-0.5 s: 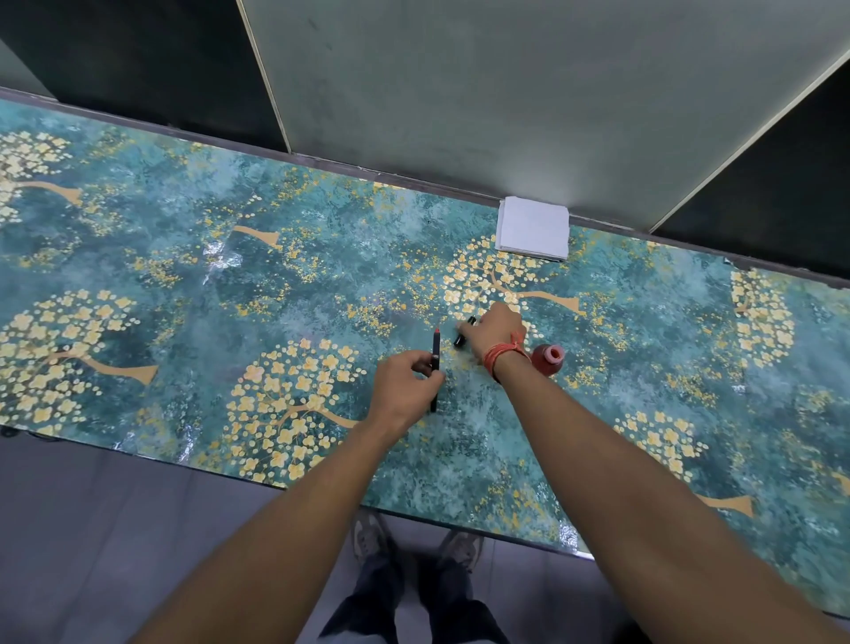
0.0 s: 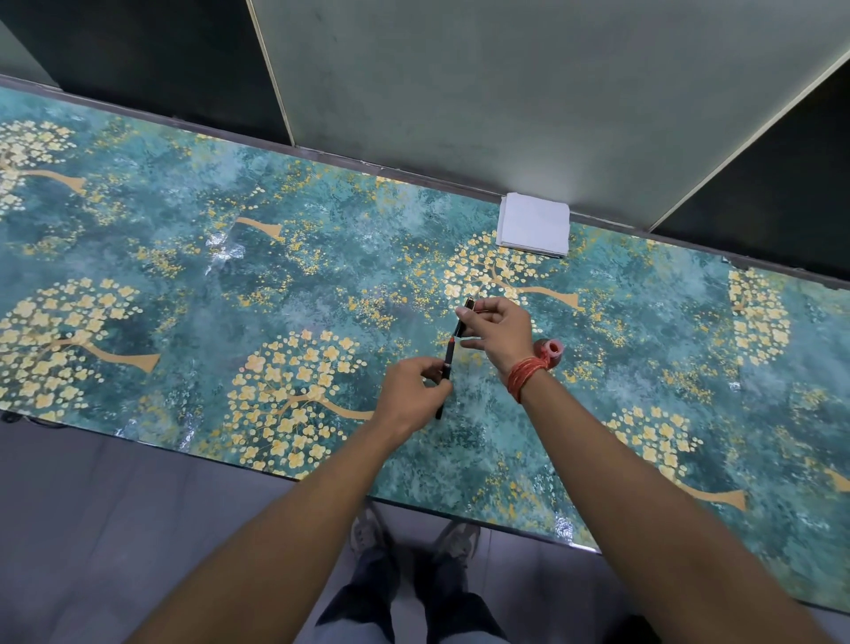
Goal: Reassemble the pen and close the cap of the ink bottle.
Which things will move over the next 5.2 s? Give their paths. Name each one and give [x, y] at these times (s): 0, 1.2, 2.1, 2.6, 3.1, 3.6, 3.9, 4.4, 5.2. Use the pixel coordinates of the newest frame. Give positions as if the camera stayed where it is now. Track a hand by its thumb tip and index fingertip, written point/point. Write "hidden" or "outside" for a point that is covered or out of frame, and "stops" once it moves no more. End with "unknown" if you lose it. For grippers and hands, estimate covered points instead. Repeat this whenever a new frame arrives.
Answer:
black fountain pen body: [445, 378] [484, 382] [492, 335] [501, 326] stops
black pen cap: [464, 319] [488, 332] [494, 300] [496, 294] stops
red ink bottle: [547, 353] [547, 353] [547, 353] [547, 353] [569, 358] stops
black ink bottle cap: hidden hidden hidden hidden [561, 389] [562, 343] stops
left hand: [446, 380]/[450, 368] [485, 370]/[488, 353] [482, 321]/[487, 331] [486, 318]/[481, 308] [550, 376]/[540, 334] [553, 368]/[554, 348] [551, 363]/[557, 350] stops
right hand: [459, 310]/[473, 312] [481, 333]/[495, 332] [496, 314]/[493, 317] [528, 306]/[527, 300] [552, 390]/[559, 381] [561, 353]/[559, 336] [545, 344]/[564, 347] stops

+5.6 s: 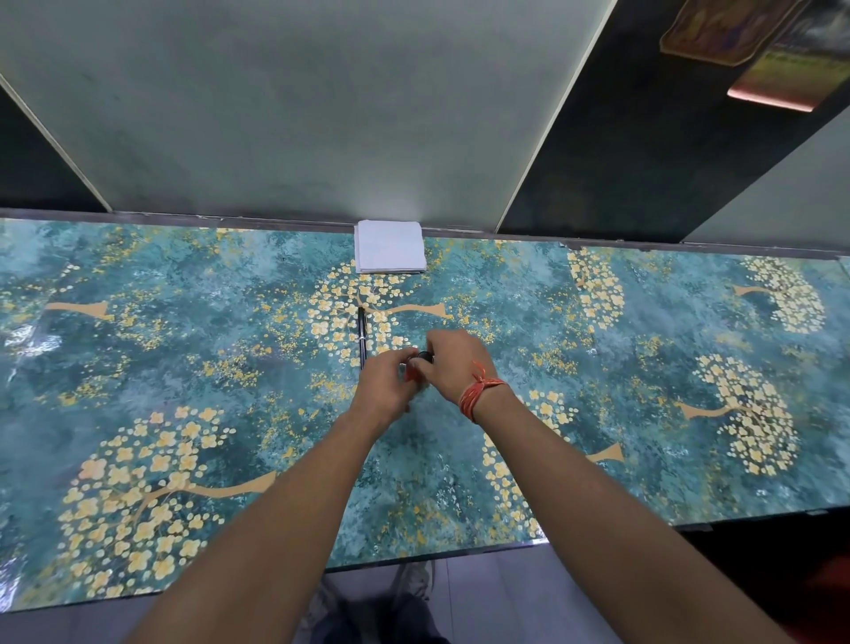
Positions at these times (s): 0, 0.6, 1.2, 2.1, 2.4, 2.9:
red ink bottle: [414, 370] [393, 373] [393, 366] [404, 351] [401, 308] [397, 291]
black ink bottle cap: [425, 356] [424, 357] [425, 359] [425, 359] [419, 330] [412, 316]
left hand: [418, 376]/[423, 358] [416, 379]/[422, 363] [417, 380]/[423, 360] [364, 338]/[355, 347] [364, 331]/[361, 344] [373, 332]/[365, 341]
right hand: [415, 357]/[432, 359] [417, 361]/[431, 360] [420, 365]/[424, 360] [406, 382]/[421, 353] [400, 350]/[415, 326] [395, 337]/[408, 315]

